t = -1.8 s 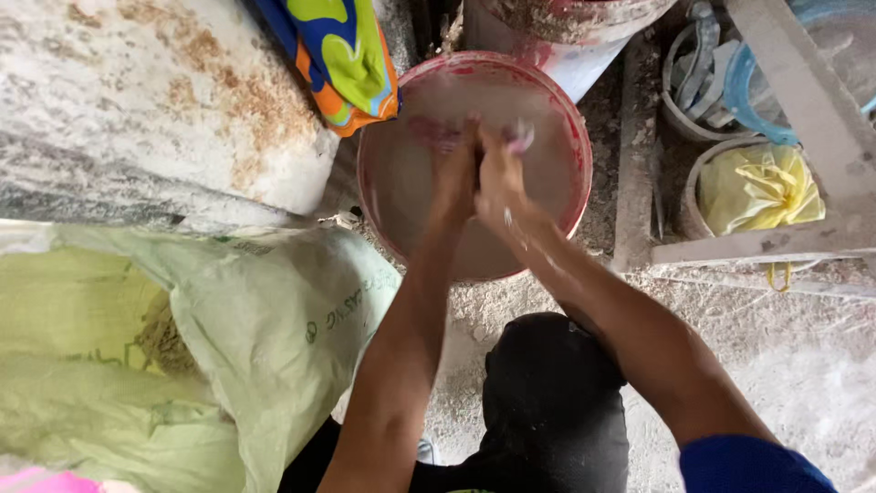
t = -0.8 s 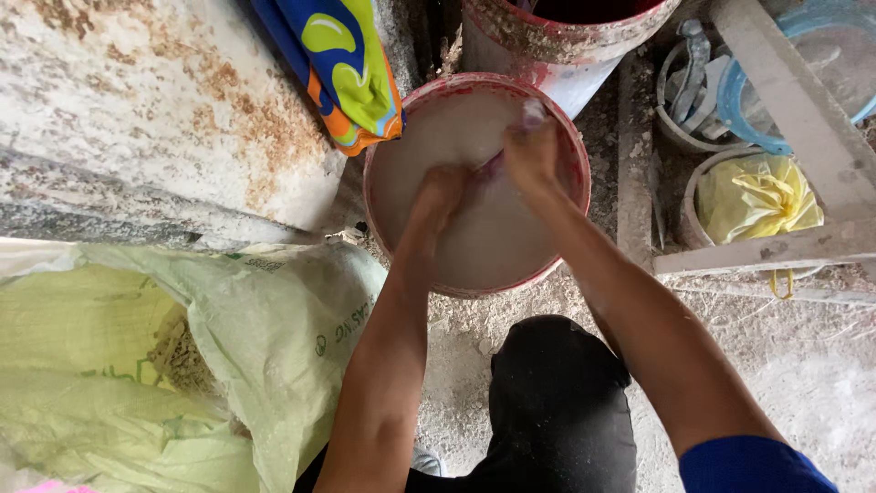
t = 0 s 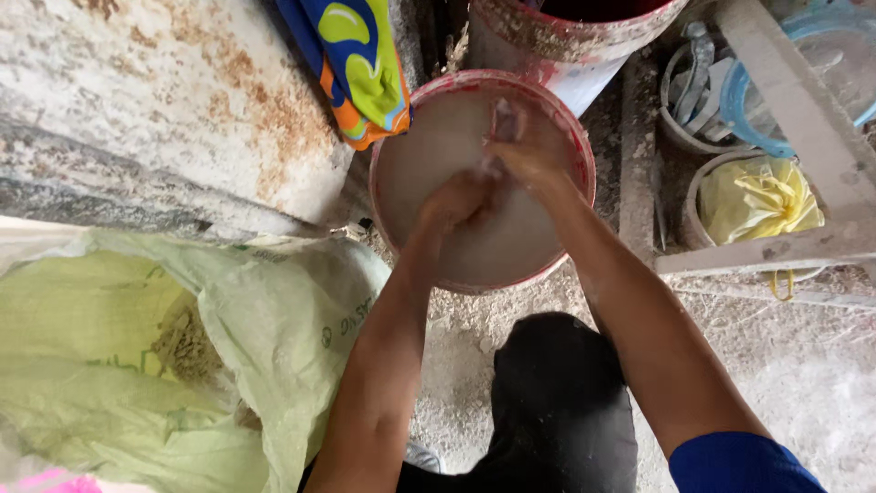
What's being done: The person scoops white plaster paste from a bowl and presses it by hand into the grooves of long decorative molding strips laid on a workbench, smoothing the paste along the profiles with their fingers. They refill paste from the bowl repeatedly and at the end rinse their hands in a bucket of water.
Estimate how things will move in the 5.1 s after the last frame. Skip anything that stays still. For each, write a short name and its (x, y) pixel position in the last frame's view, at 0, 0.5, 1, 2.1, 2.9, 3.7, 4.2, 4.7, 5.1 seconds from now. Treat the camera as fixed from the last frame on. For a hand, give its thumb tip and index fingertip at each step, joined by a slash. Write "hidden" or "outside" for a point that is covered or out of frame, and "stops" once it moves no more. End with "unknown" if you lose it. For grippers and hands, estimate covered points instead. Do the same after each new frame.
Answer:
pink plastic hand brush: (495, 153) (488, 168) (494, 171) (475, 166) (479, 185) (480, 163) (475, 169) (470, 175) (466, 180)
left hand: (507, 181)/(495, 207) (503, 168)/(496, 191) (506, 164)/(504, 185) (457, 136)/(489, 155) (473, 140)/(489, 162) (476, 117)/(497, 141) (481, 125)/(501, 126) (538, 184)/(502, 175) (453, 116)/(475, 123)
right hand: (478, 134)/(503, 92) (484, 124)/(483, 141) (495, 121)/(489, 137) (468, 178)/(463, 189) (472, 143)/(475, 173) (454, 163)/(465, 151) (453, 149)/(463, 145) (454, 174)/(460, 172) (463, 139)/(468, 137)

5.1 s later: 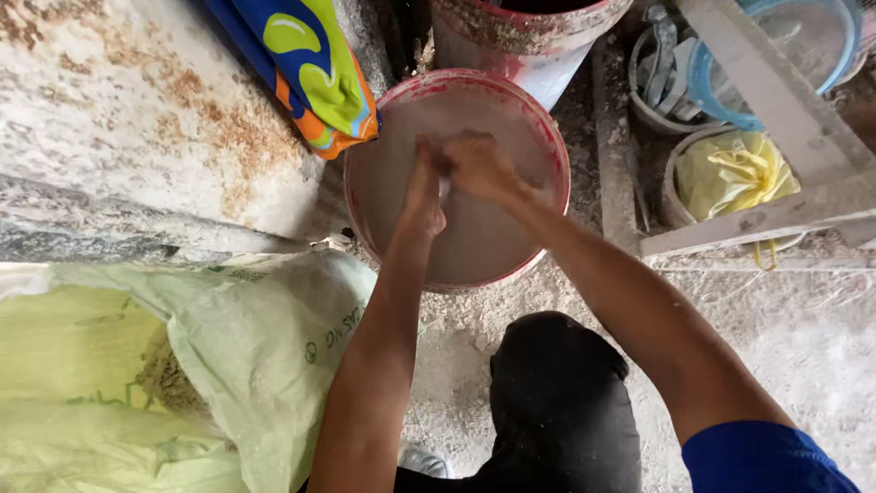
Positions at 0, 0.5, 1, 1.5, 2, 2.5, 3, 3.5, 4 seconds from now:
pink plastic hand brush: (443, 185) (451, 212) (455, 220) (405, 159) (397, 169) (414, 340) outside outside outside
left hand: (423, 123)/(447, 127) (439, 132)/(464, 161) (458, 224)/(469, 234) (436, 212)/(431, 217) (407, 250)/(398, 250) (375, 338)/(395, 335) outside outside (461, 328)/(444, 332)
right hand: (436, 145)/(442, 142) (436, 134)/(435, 126) (426, 152)/(423, 165) (395, 191)/(397, 172) (381, 192)/(398, 171) (388, 353)/(411, 304) outside outside outside

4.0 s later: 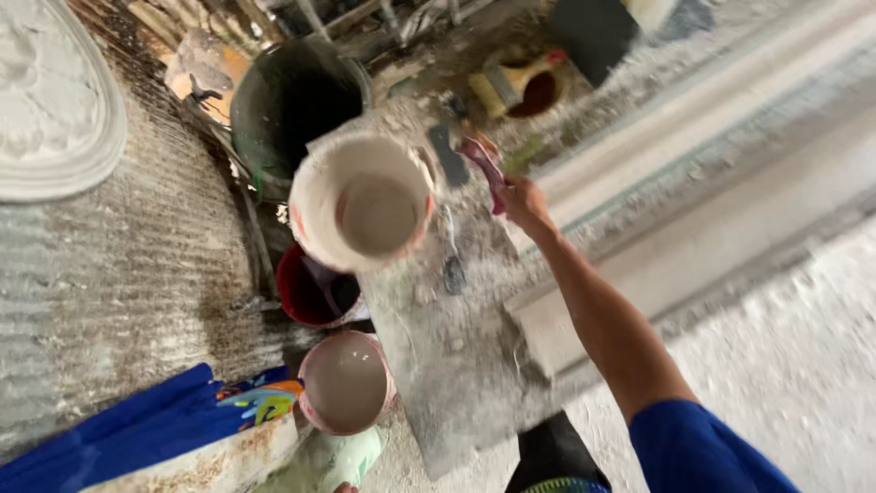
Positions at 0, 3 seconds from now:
pink plastic hand brush: (486, 171) (230, 411)
right hand: (491, 179)/(496, 175) (189, 460)/(164, 416)

